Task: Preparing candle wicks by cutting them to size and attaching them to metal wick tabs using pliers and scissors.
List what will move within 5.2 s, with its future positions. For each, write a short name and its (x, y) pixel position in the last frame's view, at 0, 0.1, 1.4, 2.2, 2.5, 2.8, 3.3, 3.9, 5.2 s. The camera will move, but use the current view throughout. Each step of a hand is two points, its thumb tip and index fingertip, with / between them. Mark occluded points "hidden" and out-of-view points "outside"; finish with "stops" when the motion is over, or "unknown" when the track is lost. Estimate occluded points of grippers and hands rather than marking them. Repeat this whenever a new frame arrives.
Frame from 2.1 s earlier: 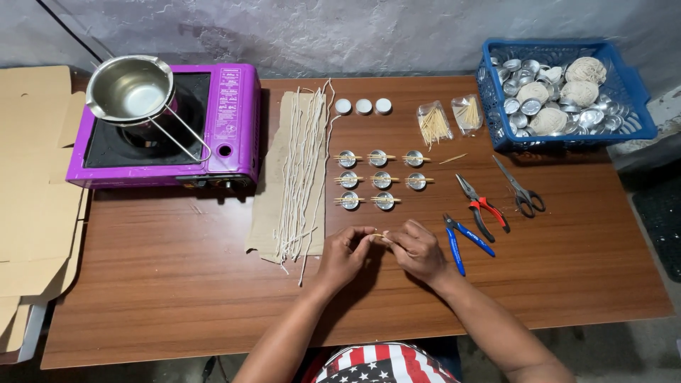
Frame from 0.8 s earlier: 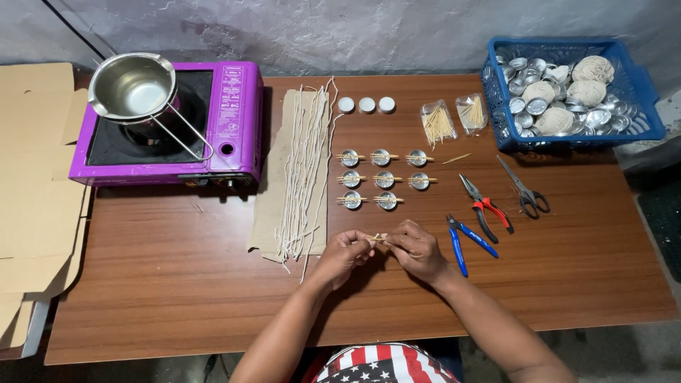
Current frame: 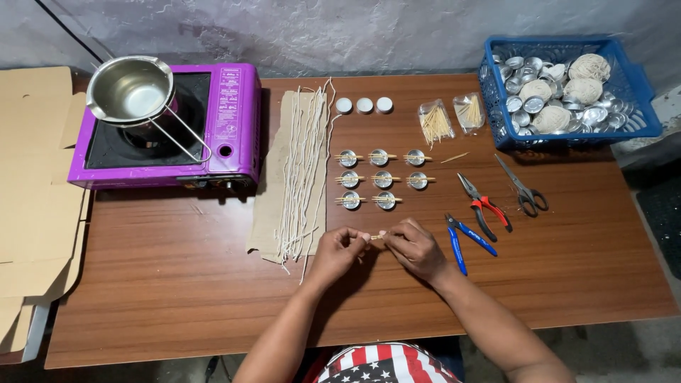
toothpick holder with short wick: (376, 237) (377, 236) (376, 242) (376, 241) (378, 238) (379, 235) (359, 223) stops
left hand: (367, 239)/(368, 238) (365, 237)/(367, 236) (370, 247)/(369, 244) (373, 252)/(373, 250) (367, 240)/(369, 234) (363, 241)/(369, 236) (348, 231)/(352, 227) stops
right hand: (384, 239)/(382, 240) (382, 239)/(383, 235) (385, 241)/(383, 240) (386, 241)/(383, 240) (389, 239)/(387, 237) (394, 239)/(389, 231) (522, 117)/(516, 109) (520, 127)/(513, 123) (416, 210)/(427, 190)

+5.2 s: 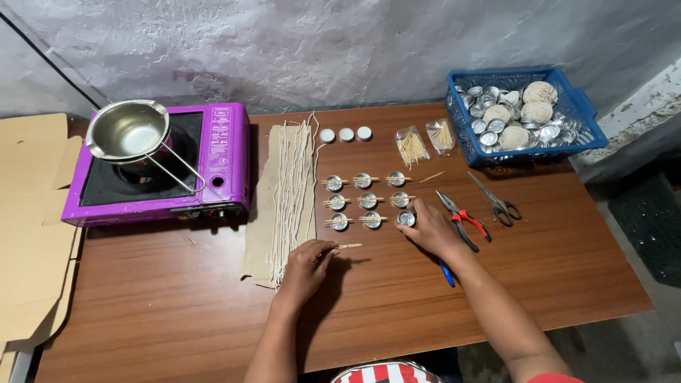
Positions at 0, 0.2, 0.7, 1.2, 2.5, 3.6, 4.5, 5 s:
toothpick holder with short wick: (346, 246) (348, 246) (364, 252) (386, 239) (407, 218) stops
black-handled scissors: (496, 201) (496, 201) (496, 201) (496, 201) (496, 201) (496, 202) (513, 203) (435, 250)
left hand: (335, 251)/(338, 246) (337, 251)/(339, 246) (353, 256)/(355, 252) (357, 260)/(359, 252) (290, 252)/(292, 249) (290, 254)/(292, 250) (316, 260)/(313, 249) (325, 266)/(323, 264)
right hand: (400, 228)/(409, 209) (401, 229)/(410, 209) (387, 249)/(382, 241) (398, 241)/(395, 238) (433, 233)/(431, 224) (507, 215)/(507, 207) (514, 227)/(521, 216) (439, 273)/(433, 252)

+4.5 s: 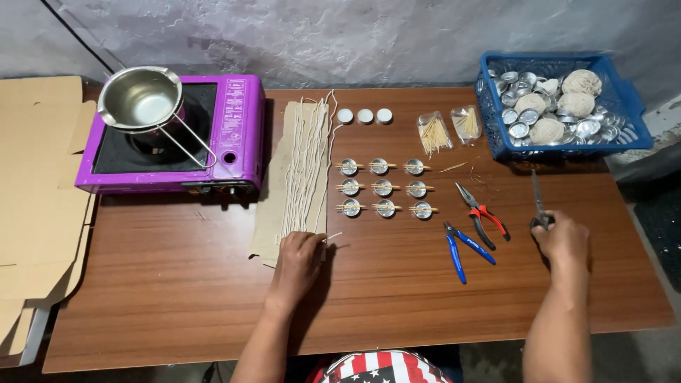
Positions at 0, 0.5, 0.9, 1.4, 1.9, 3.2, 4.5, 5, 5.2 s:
black-handled scissors: (538, 202) (450, 246) (374, 280) (365, 277) (365, 276) (366, 278) (495, 208) (526, 208) (526, 204)
short white wick piece: hidden hidden hidden hidden hidden (354, 254) (337, 223) hidden hidden
left hand: (326, 246)/(324, 235) (335, 253)/(333, 250) (341, 258)/(340, 257) (344, 263)/(346, 260) (345, 263)/(346, 261) (345, 262)/(347, 261) (306, 238)/(310, 232) (335, 229)/(335, 227) (339, 238)/(340, 236)
right hand: (536, 227)/(544, 216) (453, 270)/(447, 247) (377, 298)/(372, 290) (368, 294)/(362, 286) (367, 294)/(361, 286) (367, 296)/(363, 289) (494, 232)/(492, 209) (525, 225)/(525, 213) (523, 221)/(521, 209)

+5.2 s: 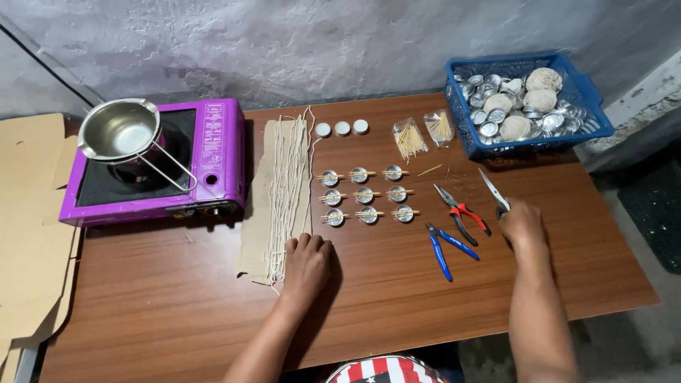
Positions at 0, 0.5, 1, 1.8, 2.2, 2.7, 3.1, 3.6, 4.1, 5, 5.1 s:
pair of wooden toothpicks: hidden hidden hidden hidden hidden hidden hidden (391, 207) (356, 262) stops
left hand: (326, 250)/(327, 247) (342, 256)/(339, 256) (343, 258)/(339, 249) (341, 254)/(337, 251) (342, 256)/(338, 252) (340, 257)/(336, 254) (341, 259)/(338, 254) (341, 253)/(340, 242) (347, 258)/(344, 251) (351, 268)/(350, 267) (352, 269)/(352, 267)
right hand: (504, 216)/(502, 205) (460, 177)/(455, 171) (424, 132)/(403, 109) (421, 129)/(408, 110) (417, 160)/(428, 165) (422, 159)/(431, 165) (437, 166)/(436, 169) (404, 220)/(398, 221) (368, 269)/(363, 268) (442, 194)/(441, 193) (474, 187)/(474, 176)

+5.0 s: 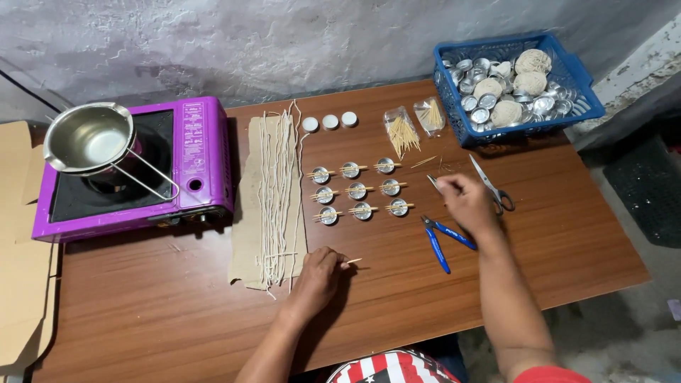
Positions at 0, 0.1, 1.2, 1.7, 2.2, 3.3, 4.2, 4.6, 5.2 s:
pair of wooden toothpicks: (349, 262) (349, 261) (352, 263) (322, 247) (314, 245) (362, 272) (368, 278) (337, 266) (319, 271)
thin copper wire: (445, 167) (445, 167) (373, 278) (411, 257) hidden (435, 285) (378, 258) (422, 239) hidden
left hand: (348, 266)/(346, 264) (349, 266)/(349, 264) (353, 268)/(352, 268) (325, 252)/(325, 254) (318, 250)/(318, 253) (365, 277)/(362, 274) (369, 283)/(369, 281) (341, 271)/(340, 270) (322, 274)/(319, 274)
right hand: (436, 185)/(435, 183) (469, 175)/(468, 164) (387, 275)/(383, 276) (425, 249)/(423, 254) (512, 175)/(504, 171) (402, 232)/(398, 231) (384, 245)/(381, 245) (428, 236)/(426, 238) (468, 235)/(459, 227)

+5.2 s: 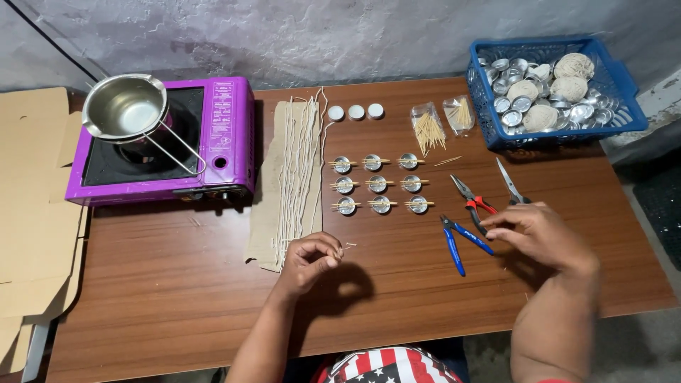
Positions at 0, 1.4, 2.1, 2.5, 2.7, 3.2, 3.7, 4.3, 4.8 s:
pair of wooden toothpicks: (336, 257) (388, 284) (386, 274) (368, 250) (371, 250) (370, 248) (371, 247) (378, 271) (371, 272)
left hand: (339, 260)/(336, 261) (385, 289)/(382, 285) (379, 278)/(380, 276) (371, 257)/(371, 254) (373, 256)/(373, 253) (370, 255)/(370, 248) (371, 252)/(371, 247) (372, 273)/(373, 274) (368, 276)/(369, 277)
right hand: (490, 237)/(481, 228) (389, 257)/(383, 263) (391, 276)/(388, 269) (392, 245)/(386, 239) (388, 246)/(381, 239) (380, 253)/(374, 247) (376, 255)/(372, 251) (380, 264)/(378, 265) (375, 269)/(379, 269)

